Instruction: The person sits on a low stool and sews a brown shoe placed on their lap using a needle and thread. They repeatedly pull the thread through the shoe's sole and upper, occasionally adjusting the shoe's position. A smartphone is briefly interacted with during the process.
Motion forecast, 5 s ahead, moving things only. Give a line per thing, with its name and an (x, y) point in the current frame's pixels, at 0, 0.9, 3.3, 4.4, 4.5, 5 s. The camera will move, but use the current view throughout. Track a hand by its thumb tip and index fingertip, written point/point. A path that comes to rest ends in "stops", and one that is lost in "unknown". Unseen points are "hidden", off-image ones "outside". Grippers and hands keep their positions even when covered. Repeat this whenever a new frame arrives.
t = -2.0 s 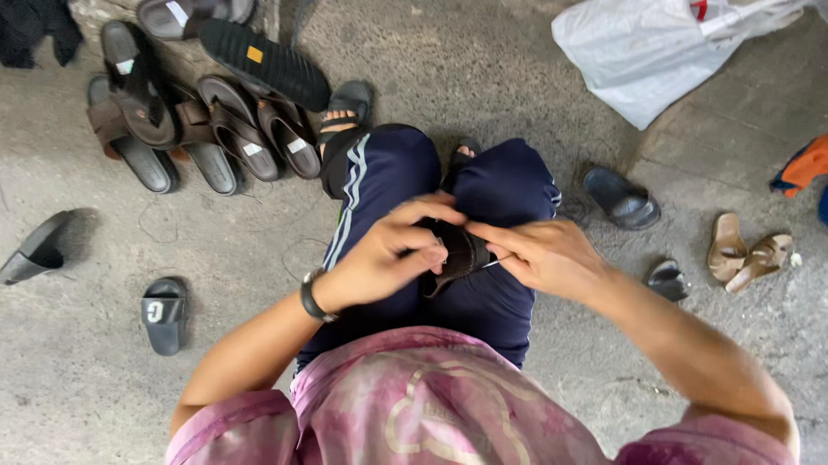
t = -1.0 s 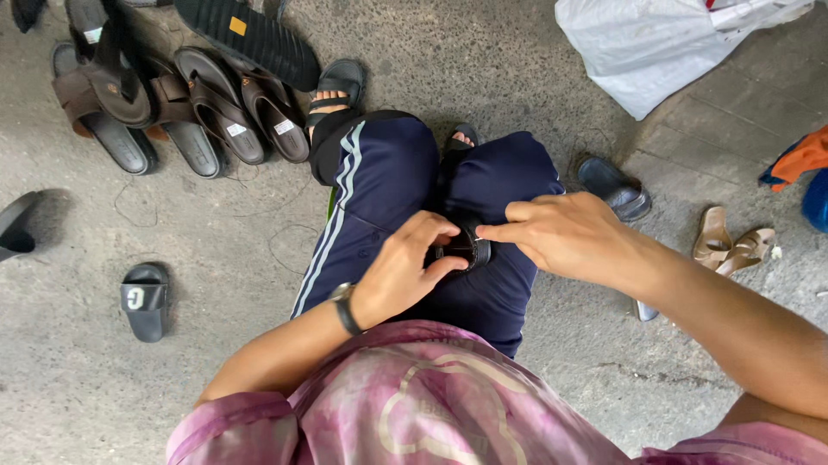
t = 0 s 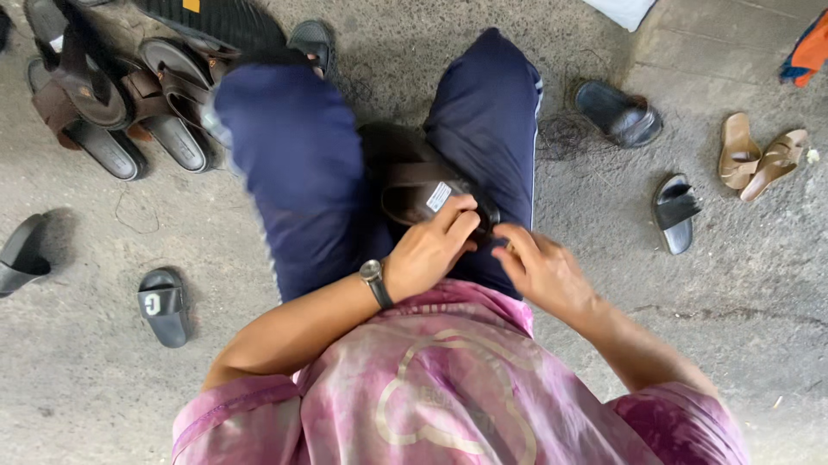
brown leather thong sandal: (424, 183) (442, 202) (446, 202) (445, 191) (441, 187) (449, 205)
wooden-handled stitching awl: hidden hidden (492, 237) (485, 233) (483, 233) (474, 229)
dark sewing thread: (342, 193) (342, 193) (365, 190) hidden hidden (357, 204)
left hand: (478, 249)/(476, 229) (483, 256)/(500, 235) (244, 119)/(218, 98) (474, 252)/(470, 224) (488, 255)/(495, 223) (457, 246)/(453, 238)
right hand: (493, 256)/(492, 237) (521, 289)/(491, 254) (506, 251)/(490, 239) (493, 252)/(485, 240) (508, 256)/(492, 245) (488, 245)/(482, 236)

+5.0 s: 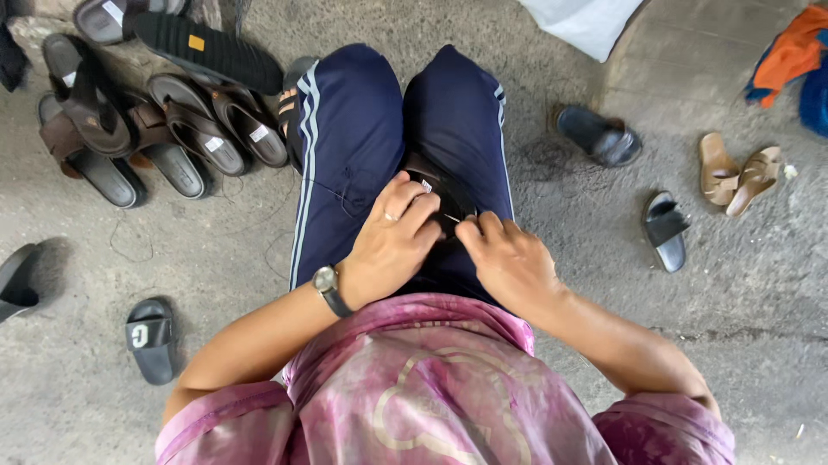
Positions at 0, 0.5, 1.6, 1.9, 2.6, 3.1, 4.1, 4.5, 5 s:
wooden-handled stitching awl: (463, 223) (465, 226) (474, 227) (476, 224) (472, 230) hidden hidden hidden (485, 227)
dark sewing thread: (347, 196) (343, 193) (327, 184) (343, 192) (344, 195) (350, 189) (333, 227) (357, 173) (356, 191)
left hand: (446, 236)/(442, 228) (443, 236)/(436, 212) (426, 222)/(424, 195) (459, 239)/(460, 212) (444, 238)/(439, 217) (470, 233)/(485, 214) (458, 244)/(463, 206) (269, 140)/(268, 118) (433, 197)/(438, 209)
right hand: (479, 238)/(472, 230) (463, 240)/(463, 225) (501, 241)/(474, 228) (504, 241)/(480, 224) (468, 242)/(468, 227) (535, 261)/(494, 226) (458, 247)/(458, 236) (768, 192)/(751, 174) (484, 217)/(456, 211)

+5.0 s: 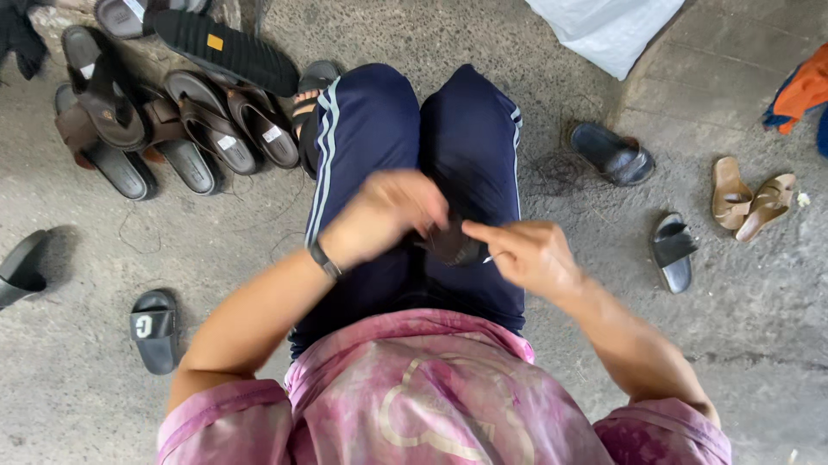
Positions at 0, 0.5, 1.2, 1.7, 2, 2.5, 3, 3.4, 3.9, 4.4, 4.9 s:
brown leather thong sandal: (453, 230) (446, 223) (448, 209) (448, 212) (442, 207) (448, 223) (445, 213) (449, 221) (447, 225) (452, 224) (446, 220)
wooden-handled stitching awl: (494, 257) (485, 250) (483, 243) (478, 246) hidden hidden hidden (516, 244) (505, 242) (495, 241) (483, 239)
dark sewing thread: (369, 210) (367, 221) (343, 221) (342, 222) (350, 220) (406, 234) (460, 248) (464, 240) (371, 208) (375, 217) (379, 225)
left hand: (446, 227)/(450, 238) (234, 118)/(223, 135) (474, 265)/(461, 249) (467, 265)/(459, 238) (484, 259)/(498, 235) (446, 285)/(461, 226) (458, 269)/(465, 216) (450, 249)/(435, 233) (270, 168)/(274, 147) (431, 213)/(438, 228) (282, 149)/(269, 163)
right hand: (494, 246)/(466, 239) (509, 258)/(493, 251) (497, 258)/(498, 260) (488, 262)/(481, 247) (549, 287)/(508, 257) (490, 258)/(484, 258) (471, 265)/(461, 257) (490, 257)/(498, 259) (793, 165)/(759, 167) (488, 241)/(464, 231) (507, 244)/(491, 242)

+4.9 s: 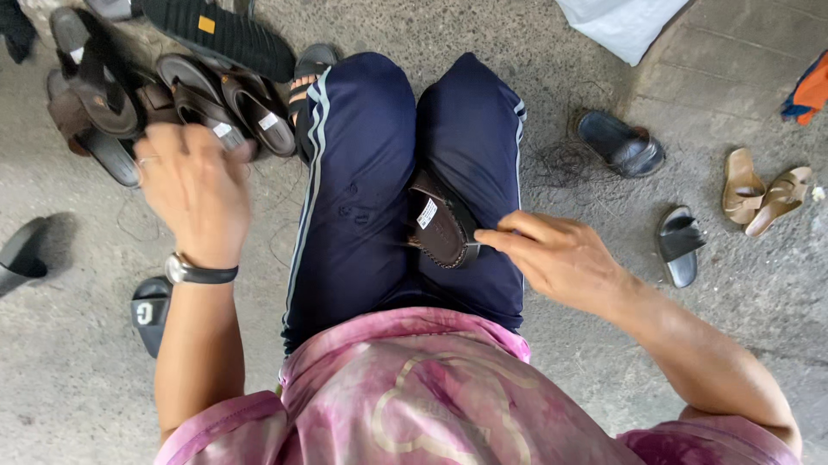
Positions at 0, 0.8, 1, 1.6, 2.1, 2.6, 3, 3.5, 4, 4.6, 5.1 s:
brown leather thong sandal: (442, 222) (432, 186) (431, 182) (434, 204) (435, 213) (438, 217) (434, 219) (436, 208) (432, 220) (433, 207) (432, 216)
wooden-handled stitching awl: (481, 243) hidden hidden hidden hidden hidden hidden hidden hidden (496, 301) (496, 304)
dark sewing thread: (375, 222) hidden hidden hidden hidden (332, 273) (431, 310) (449, 296) (424, 311) (459, 287) (434, 287)
left hand: (271, 147)/(258, 162) (464, 290)/(467, 260) (446, 287)/(454, 275) (429, 296)/(451, 297) (456, 310)/(465, 281) (426, 305)/(444, 264) (421, 314)/(439, 268) (445, 300)/(450, 271) (423, 322)/(432, 288) (434, 296)/(440, 285) (407, 271)/(406, 274)
right hand: (506, 248)/(490, 246) (482, 287)/(475, 279) (457, 301)/(456, 291) (467, 297)/(465, 285) (483, 318)/(459, 294) (462, 325)/(457, 321) (445, 321)/(439, 316) (480, 306)/(460, 301) (433, 313)/(427, 308) (467, 309)/(463, 279) (478, 311)/(474, 308)

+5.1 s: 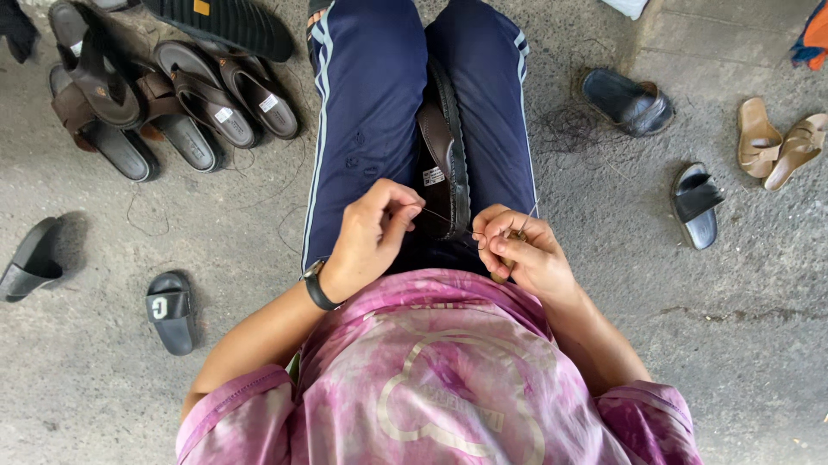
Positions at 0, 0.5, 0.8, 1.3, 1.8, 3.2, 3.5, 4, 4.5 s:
wooden-handled stitching awl: (514, 240) (513, 246) (511, 251) (543, 234) (666, 270) (467, 228) (482, 218) hidden hidden
dark sewing thread: (448, 221) (455, 232) (472, 239) (425, 216) (371, 191) (327, 210) (327, 210) hidden hidden
left hand: (418, 211)/(417, 214) (427, 240)/(443, 204) (445, 253)/(449, 249) (423, 230)/(438, 209) (185, 134)/(193, 111) (438, 237)/(434, 201) (472, 239)/(472, 204) (465, 252)/(469, 221) (457, 252)/(464, 255)
right hand: (495, 250)/(491, 248) (482, 252)/(478, 252) (491, 252)/(467, 245) (503, 240)/(490, 240) (679, 239)/(674, 243) (498, 243)/(468, 225) (513, 237)/(487, 223) (478, 252)/(477, 239) (478, 254)/(478, 240)

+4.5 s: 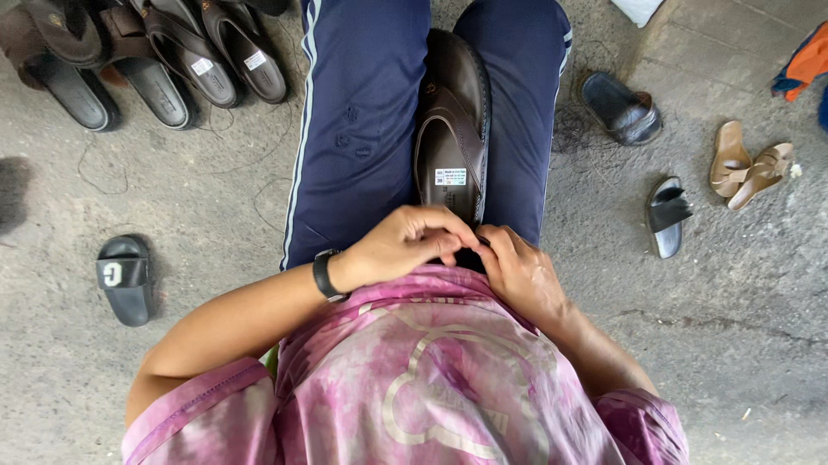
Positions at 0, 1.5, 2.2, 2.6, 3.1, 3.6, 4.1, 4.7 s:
brown leather thong sandal: (452, 136) (458, 140) (465, 148) (463, 150) (460, 151) (455, 139) (457, 147) (461, 142)
wooden-handled stitching awl: hidden hidden (504, 257) (491, 244) (481, 237) (482, 230) (485, 239) hidden
dark sewing thread: hidden (450, 241) hidden hidden hidden (342, 165) (344, 169) (349, 181)
left hand: (465, 252)/(472, 256) (454, 257)/(467, 226) (447, 232)/(431, 226) (447, 193)/(456, 200) (377, 185)/(367, 166) (471, 253)/(472, 218) (458, 240)/(463, 236) (479, 249)/(491, 221)
right hand: (478, 253)/(480, 239) (459, 258)/(457, 251) (483, 264)/(483, 225) (490, 231)/(466, 221) (507, 256)/(480, 239) (501, 252)/(485, 239) (483, 252)/(485, 236) (554, 285)/(517, 239)

